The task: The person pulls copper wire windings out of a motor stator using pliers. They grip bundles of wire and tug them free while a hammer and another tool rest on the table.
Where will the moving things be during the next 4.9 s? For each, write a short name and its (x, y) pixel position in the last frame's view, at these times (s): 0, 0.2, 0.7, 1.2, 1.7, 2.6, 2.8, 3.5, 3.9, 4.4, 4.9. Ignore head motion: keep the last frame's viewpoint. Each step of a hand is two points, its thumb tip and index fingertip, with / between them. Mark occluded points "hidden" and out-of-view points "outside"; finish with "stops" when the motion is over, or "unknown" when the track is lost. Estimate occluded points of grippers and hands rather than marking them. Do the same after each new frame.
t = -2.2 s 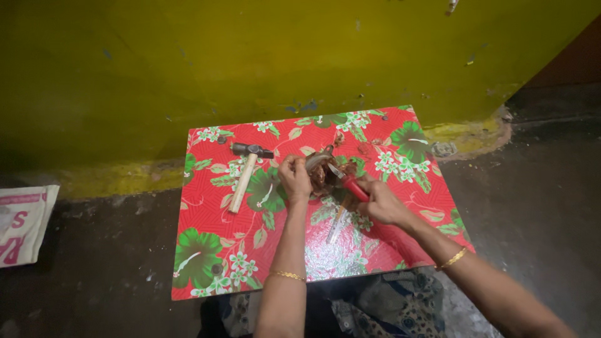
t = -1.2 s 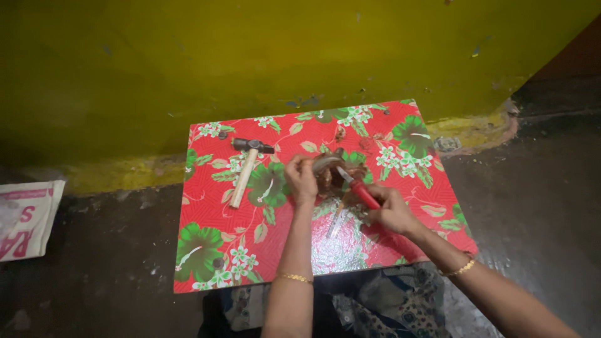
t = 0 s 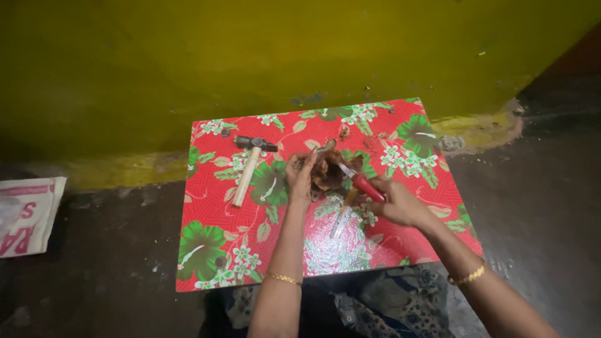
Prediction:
red-handled pliers: (362, 182) (361, 188) (353, 193) (360, 185) (359, 183) (361, 185) (352, 193) (350, 190) (348, 197) (359, 194) (358, 180)
motor stator with copper windings: (326, 171) (328, 172) (323, 164) (325, 163) (327, 166) (330, 166) (330, 163) (330, 156) (335, 156) (328, 162) (322, 159)
left hand: (314, 154)/(310, 157) (314, 157)/(310, 156) (315, 163)/(303, 151) (323, 161)/(305, 148) (312, 137)/(314, 162) (319, 138)/(317, 156) (320, 138)/(321, 152) (316, 147)/(305, 140) (323, 149)/(310, 136) (311, 157)/(309, 150) (312, 154)/(303, 143)
right hand: (374, 209)/(363, 189) (372, 219)/(365, 189) (361, 223)/(360, 194) (367, 213)/(367, 186) (368, 213)/(366, 188) (374, 207)/(364, 198) (356, 219)/(351, 212) (350, 223)/(348, 208) (345, 225)/(345, 212) (366, 222)/(370, 197) (371, 206)/(370, 185)

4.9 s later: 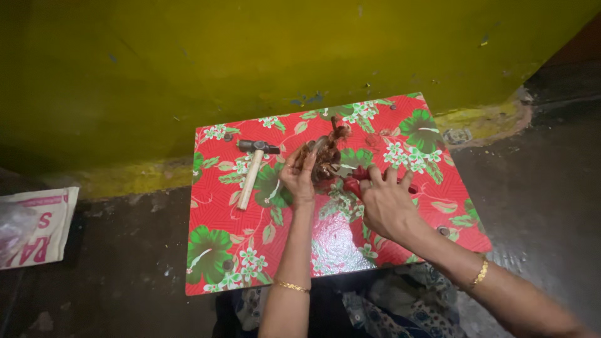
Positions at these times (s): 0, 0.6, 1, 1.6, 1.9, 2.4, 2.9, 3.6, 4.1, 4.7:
red-handled pliers: (358, 180) (352, 179) (337, 192) (344, 190) (347, 186) (348, 179) (356, 181) (356, 193) (354, 192) (359, 189)
left hand: (312, 155)/(302, 145) (316, 156)/(307, 146) (310, 152)/(302, 146) (324, 142)/(315, 137) (329, 139)/(315, 136) (302, 135)/(310, 145) (302, 132)/(312, 136) (305, 146)/(309, 145) stops
right hand: (372, 205)/(371, 185) (370, 197)/(369, 180) (336, 214)/(344, 190) (337, 216)/(335, 199) (340, 217)/(343, 200) (356, 202)/(355, 183) (367, 203)/(364, 182) (370, 217)/(353, 207) (368, 214)/(348, 208) (376, 208)/(355, 201)

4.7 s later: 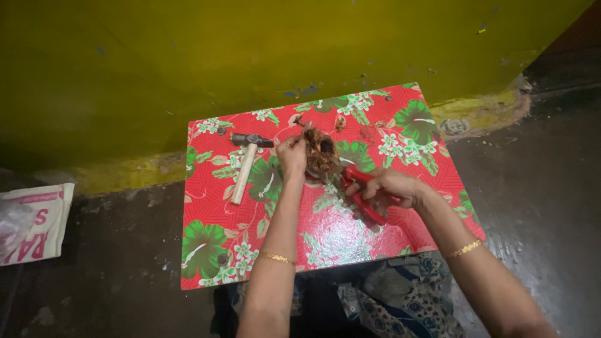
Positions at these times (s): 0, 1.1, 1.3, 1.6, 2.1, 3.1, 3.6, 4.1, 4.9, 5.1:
red-handled pliers: (352, 178) (333, 184) (339, 181) (340, 184) (342, 180) (341, 183) stops
left hand: (303, 140)/(305, 139) (291, 145)/(294, 146) (293, 145)/(296, 144) (292, 148)/(293, 148) (291, 146)/(293, 145) (293, 149)/(294, 138) stops
right hand: (369, 197)/(349, 191) (340, 203)/(344, 186) (344, 204)/(347, 184) (349, 206)/(346, 194) (351, 205)/(344, 199) (336, 205)/(344, 203) (342, 205)/(347, 195) (355, 214)/(344, 210) (346, 212)/(344, 207) (345, 207)/(344, 205)

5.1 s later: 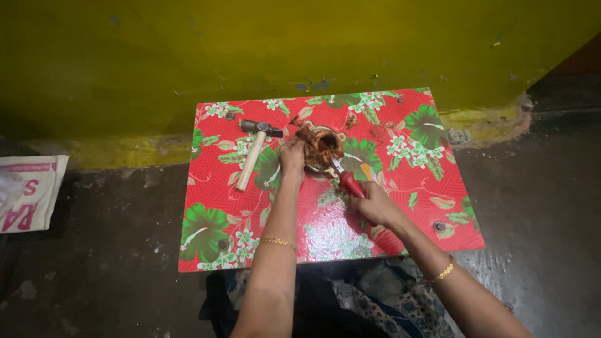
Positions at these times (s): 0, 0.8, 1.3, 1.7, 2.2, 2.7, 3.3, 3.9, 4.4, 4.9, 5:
right hand: (353, 203)/(351, 201) (345, 211)/(354, 202) (361, 208)/(368, 188) (361, 214)/(351, 210) (362, 209)/(351, 203) (353, 198)/(354, 198) (334, 197)/(340, 186) (331, 205)/(343, 202) (351, 203)/(344, 189) (367, 203)/(368, 196) (366, 204)/(363, 201)

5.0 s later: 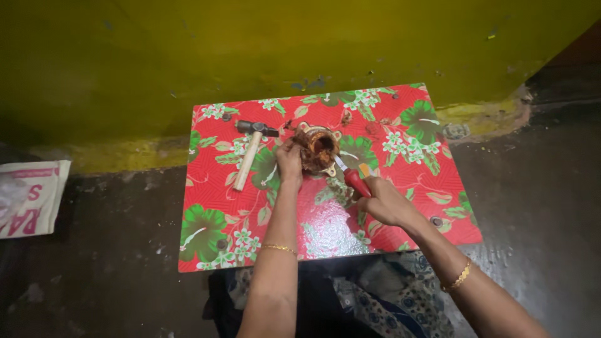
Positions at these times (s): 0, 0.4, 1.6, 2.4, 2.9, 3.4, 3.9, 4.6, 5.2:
red-handled pliers: (353, 179) (348, 185) (347, 183) (351, 184) (368, 153) (352, 182) (347, 179) stops
right hand: (362, 203)/(359, 201) (353, 209)/(343, 202) (347, 199)/(357, 189) (355, 202)/(365, 182) (366, 181)/(366, 166) (355, 206)/(356, 204) (355, 202)/(356, 201) (346, 198)/(355, 186) (337, 203)/(339, 193)

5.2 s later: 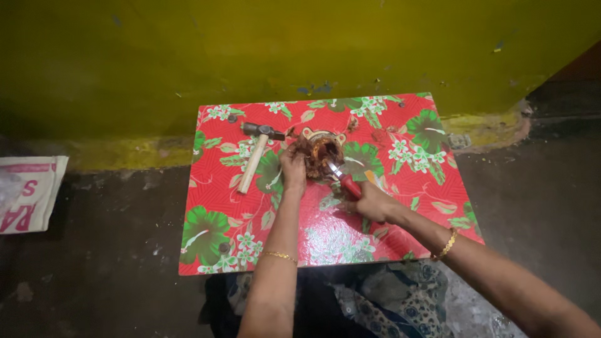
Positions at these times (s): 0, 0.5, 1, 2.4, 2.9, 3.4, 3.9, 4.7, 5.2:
left hand: (304, 151)/(306, 140) (303, 152)/(305, 140) (305, 151)/(306, 140) (316, 143)/(317, 146) (319, 142)/(319, 146) (314, 141)/(313, 144) (305, 144)/(308, 144) (304, 145)/(308, 146) (306, 151)/(308, 143)
right hand: (340, 207)/(342, 197) (349, 200)/(343, 201) (361, 204)/(360, 201) (364, 200)/(363, 192) (345, 195)/(350, 203) (340, 207)/(353, 205) (362, 206)/(348, 190) (367, 210)/(359, 202) (361, 210)/(356, 203)

